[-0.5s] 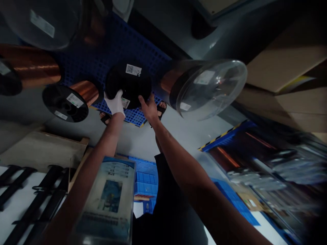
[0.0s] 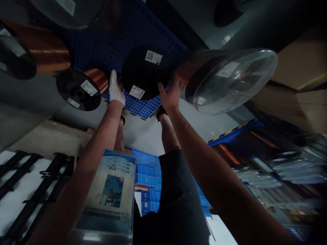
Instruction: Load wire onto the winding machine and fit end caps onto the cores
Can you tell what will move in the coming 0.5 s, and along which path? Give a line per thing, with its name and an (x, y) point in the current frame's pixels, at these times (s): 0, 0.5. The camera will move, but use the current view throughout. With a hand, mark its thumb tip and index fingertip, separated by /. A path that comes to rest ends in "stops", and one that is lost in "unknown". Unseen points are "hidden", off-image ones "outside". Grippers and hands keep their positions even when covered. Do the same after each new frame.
left hand: (111, 74)/(116, 71) (116, 79)/(113, 69)
right hand: (159, 83)/(170, 72) (121, 83)/(119, 73)

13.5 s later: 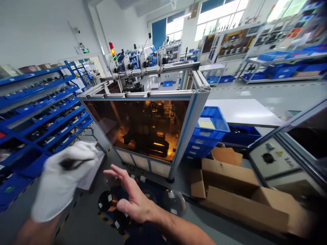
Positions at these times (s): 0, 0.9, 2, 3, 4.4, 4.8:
thin copper wire strand: hidden (116, 123) (131, 102) (126, 104) hidden hidden
left hand: (99, 157)/(92, 159) (109, 86)/(109, 87) (129, 81)/(130, 88) (130, 86)/(128, 90) unknown
right hand: (116, 212)/(112, 167) (116, 135)/(121, 144) (127, 103)/(130, 110) (121, 101)/(126, 98) unknown

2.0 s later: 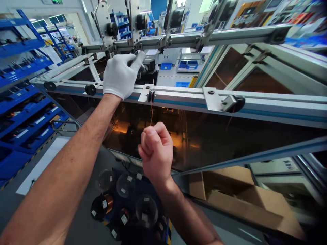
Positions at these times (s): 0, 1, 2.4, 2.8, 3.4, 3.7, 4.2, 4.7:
thin copper wire strand: (152, 113) (140, 122) hidden hidden hidden hidden hidden (169, 49)
left hand: (144, 51)/(142, 71) (154, 68)/(144, 78) unknown
right hand: (147, 125)/(153, 140) (137, 133)/(149, 114) unknown

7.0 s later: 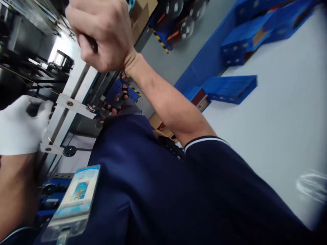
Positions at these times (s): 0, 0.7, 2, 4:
thin copper wire strand: hidden (33, 91) outside outside
left hand: (48, 101)/(46, 101) (40, 102)/(40, 106) outside outside
right hand: (79, 36)/(86, 35) (82, 43)/(94, 48) outside outside

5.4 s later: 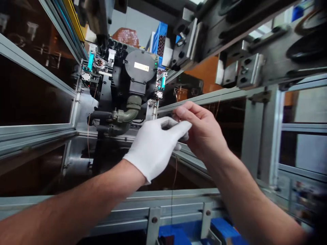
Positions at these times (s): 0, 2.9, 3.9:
thin copper wire strand: (177, 155) (173, 127) hidden
left hand: (190, 123)/(187, 136) (165, 146)/(161, 152) (179, 168)/(145, 169)
right hand: (173, 107)/(180, 117) (168, 118)/(182, 126) (251, 194)/(249, 205)

